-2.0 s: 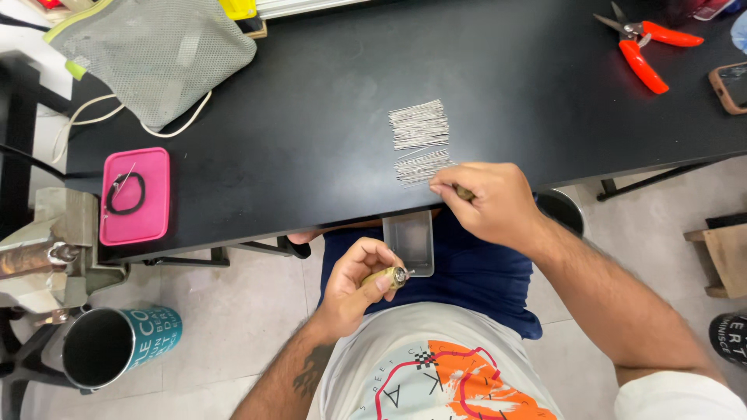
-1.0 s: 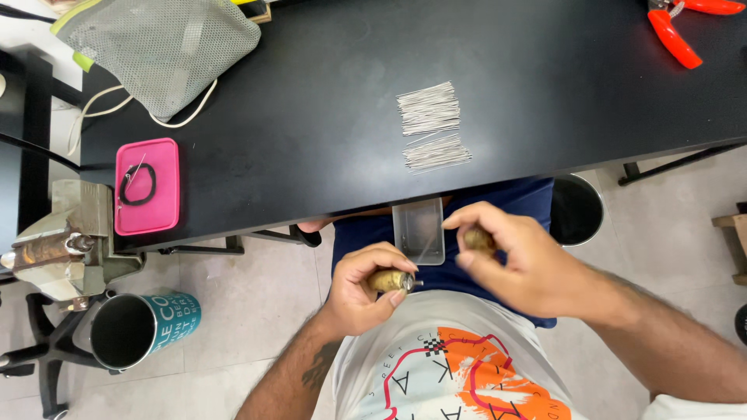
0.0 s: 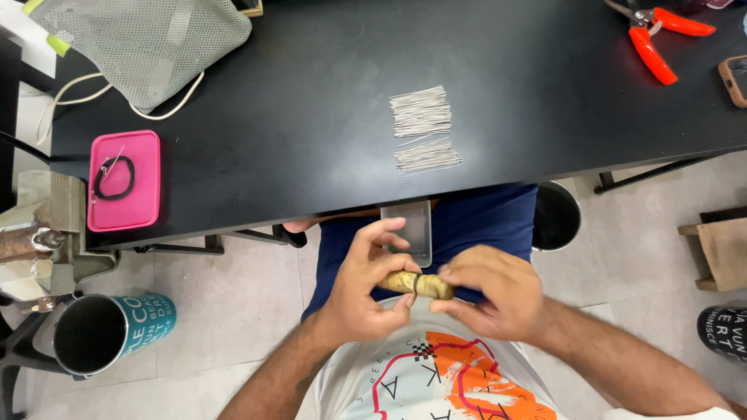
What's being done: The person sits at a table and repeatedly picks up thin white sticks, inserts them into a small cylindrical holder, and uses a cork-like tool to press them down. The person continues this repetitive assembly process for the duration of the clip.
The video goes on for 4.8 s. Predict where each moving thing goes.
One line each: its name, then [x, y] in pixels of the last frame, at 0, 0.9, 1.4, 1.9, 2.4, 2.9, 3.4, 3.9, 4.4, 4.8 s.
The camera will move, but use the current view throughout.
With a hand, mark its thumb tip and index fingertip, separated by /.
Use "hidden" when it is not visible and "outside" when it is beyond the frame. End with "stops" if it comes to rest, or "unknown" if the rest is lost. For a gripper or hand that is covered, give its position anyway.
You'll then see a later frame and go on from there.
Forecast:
yellowish cylindrical holder with metal pin: [400, 281] hidden hidden hidden [405, 265] [393, 248] [392, 270] [385, 286] [388, 302] [377, 280]
short cork-like tool: [435, 287] [436, 270] [432, 266] [427, 262] [429, 255] [477, 205] [454, 170] [458, 194] [462, 221] [465, 246]
thin white stick: hidden hidden hidden hidden hidden hidden hidden hidden [441, 272] [409, 259]
left hand: [416, 293]/[415, 270] [404, 269]/[426, 260] [400, 262]/[419, 257] [401, 258]/[418, 250] [406, 261]/[414, 230] [404, 249]/[406, 228] [406, 273]/[411, 253] [391, 283]/[394, 266] [394, 316]/[407, 294] [397, 290]/[397, 269]
right hand: [438, 298]/[434, 287] [440, 247]/[446, 291] [438, 248]/[451, 284] [435, 245]/[447, 275] [426, 256]/[427, 262] [466, 211]/[449, 197] [438, 165]/[440, 165] [435, 232]/[425, 233] [449, 287]/[426, 284] [466, 256]/[446, 244]

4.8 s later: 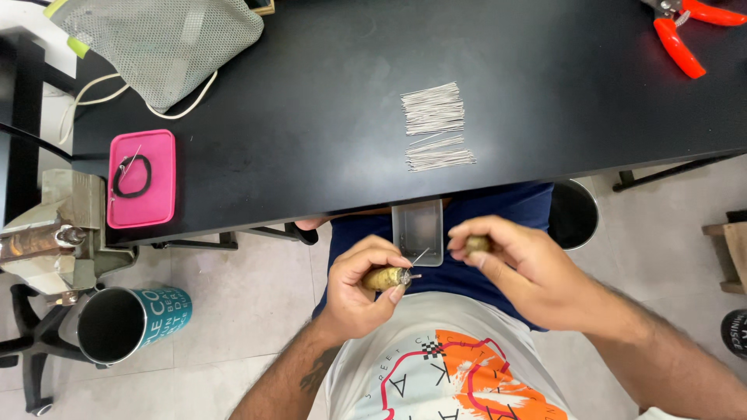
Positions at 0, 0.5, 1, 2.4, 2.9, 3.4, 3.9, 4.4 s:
yellowish cylindrical holder with metal pin: [386, 278] [398, 279] [412, 285] hidden hidden [410, 268] [400, 246] [400, 263]
short cork-like tool: [476, 245] [453, 272] [444, 287] [442, 259] [437, 259] [444, 246] [479, 199] [468, 165]
thin white stick: [419, 257] [428, 260] hidden [437, 244] hidden hidden hidden hidden
left hand: [407, 288]/[406, 267] [414, 286]/[417, 267] [418, 292]/[424, 274] [409, 257]/[426, 249] [409, 254]/[425, 249] [426, 269]/[413, 232] [410, 248]/[407, 221] [412, 266]/[412, 232]
right hand: [477, 254]/[457, 243] [461, 281]/[465, 259] [443, 293]/[466, 287] [437, 277]/[434, 246] [431, 295]/[436, 242] [438, 252]/[437, 241] [454, 203]/[450, 191] [452, 157]/[445, 157]

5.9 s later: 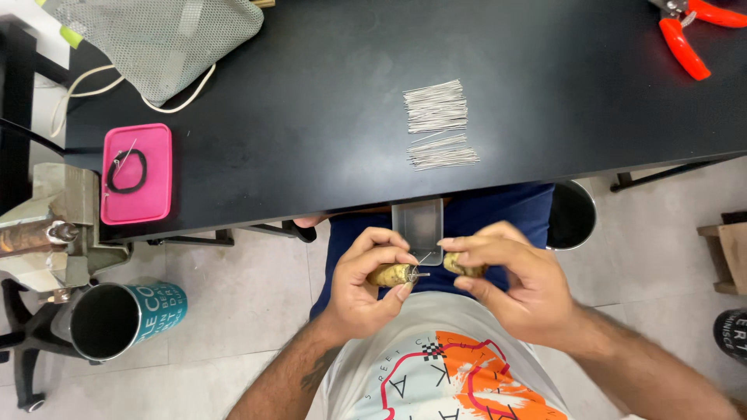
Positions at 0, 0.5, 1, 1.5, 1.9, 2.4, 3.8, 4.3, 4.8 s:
yellowish cylindrical holder with metal pin: [393, 275] [401, 278] [417, 281] hidden hidden hidden [401, 247] [399, 267] [399, 302]
short cork-like tool: [461, 264] [442, 277] [452, 281] [441, 270] [437, 256] [438, 258] [483, 185] [477, 165] hidden
thin white stick: [424, 258] [426, 262] [428, 266] [425, 243] [423, 278] hidden hidden hidden hidden
left hand: [411, 286]/[411, 266] [416, 286]/[423, 268] [422, 286]/[423, 286] [408, 262]/[433, 240] [410, 254]/[423, 243] [412, 251]/[424, 240] [410, 250]/[409, 220] [410, 269]/[410, 232] [411, 318]/[425, 291]
right hand: [457, 277]/[455, 262] [468, 279]/[462, 276] [452, 245]/[478, 302] [444, 261]/[458, 263] [445, 261]/[447, 251] [441, 261]/[446, 243] [459, 184]/[456, 172] [460, 160]/[457, 158] [452, 284]/[433, 289]

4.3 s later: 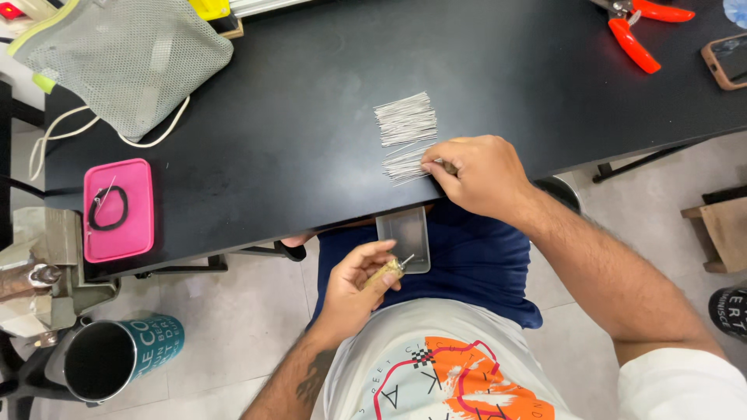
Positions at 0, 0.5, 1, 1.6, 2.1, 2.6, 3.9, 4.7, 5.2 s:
yellowish cylindrical holder with metal pin: [384, 274] [382, 308] [384, 302] [377, 281] [389, 288] [398, 288] hidden [398, 273] [390, 254]
short cork-like tool: [448, 168] hidden hidden [439, 264] [419, 288] [436, 283] [421, 255] [425, 259] [461, 200]
thin white stick: hidden [428, 271] [414, 267] [400, 262] [405, 268] [410, 273] [411, 274] hidden hidden
left hand: [395, 275]/[392, 239] [395, 323]/[407, 295] [398, 318]/[409, 298] [395, 284]/[392, 266] [406, 292]/[405, 274] [408, 292]/[413, 296] [393, 260]/[408, 245] [403, 271]/[406, 236] [399, 257]/[397, 241]
right hand: [432, 164]/[429, 163] [428, 285]/[413, 292] [422, 283]/[415, 289] [432, 282]/[435, 265] [439, 296]/[425, 300] [431, 248]/[461, 305] [431, 263]/[432, 249] [423, 261]/[424, 266] [444, 206]/[435, 197]

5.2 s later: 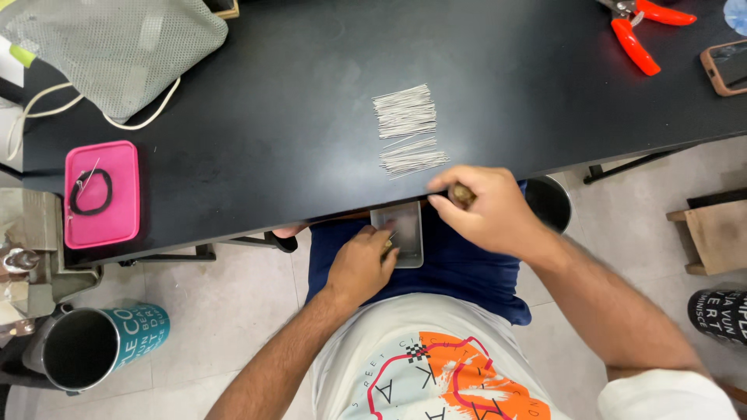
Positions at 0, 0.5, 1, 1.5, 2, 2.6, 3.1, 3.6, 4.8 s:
yellowish cylindrical holder with metal pin: [386, 247] [381, 263] [373, 296] [377, 299] [368, 280] [381, 282] [398, 282] hidden hidden
short cork-like tool: [461, 195] [444, 168] [441, 193] [437, 221] [433, 253] [417, 282] [435, 278] [427, 275] [416, 257]
thin white stick: hidden hidden [415, 271] [406, 263] [399, 255] [405, 260] [410, 263] hidden hidden
left hand: [395, 251]/[393, 235] [397, 266]/[399, 242] [382, 303]/[394, 278] [393, 311]/[399, 291] [388, 290]/[387, 269] [398, 285]/[400, 269] [400, 283]/[408, 290] [393, 269]/[415, 245] [388, 254]/[401, 246]
right hand: [444, 201]/[435, 191] [427, 163]/[422, 162] [423, 272]/[409, 279] [415, 283]/[411, 287] [434, 263]/[415, 248] [431, 286]/[425, 290] [430, 242]/[460, 297] [425, 258]/[440, 278] [412, 288]/[415, 239]

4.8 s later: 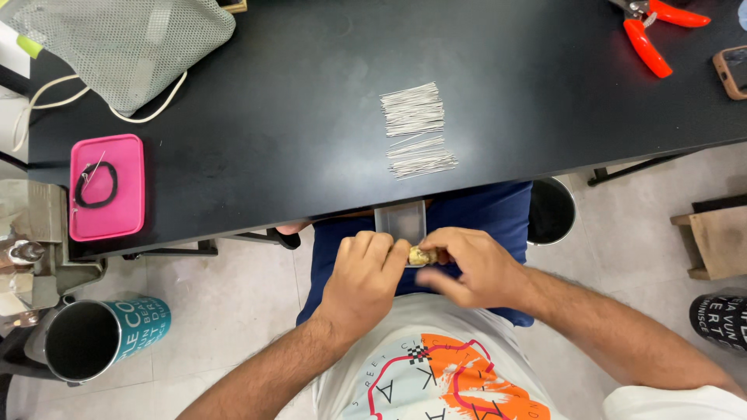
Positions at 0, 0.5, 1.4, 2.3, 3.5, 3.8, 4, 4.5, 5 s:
yellowish cylindrical holder with metal pin: hidden [401, 267] [387, 256] [386, 300] [393, 282] [402, 284] [407, 283] hidden hidden
short cork-like tool: [421, 255] [431, 247] [446, 167] hidden [428, 284] [434, 288] [441, 277] [438, 273] [433, 266]
left hand: [393, 252]/[407, 244] [414, 266]/[407, 231] [401, 255]/[404, 237] [400, 313]/[411, 292] [411, 291]/[414, 271] [413, 294]/[413, 270] [413, 286]/[413, 292] [406, 274]/[433, 250] [396, 263]/[423, 236]
right hand: [417, 286]/[421, 238] [427, 251]/[428, 243] [433, 162]/[435, 162] [433, 274]/[430, 281] [453, 292]/[441, 298] [431, 294]/[446, 291] [436, 241]/[469, 296] [435, 254]/[451, 293] [436, 248]/[442, 275]

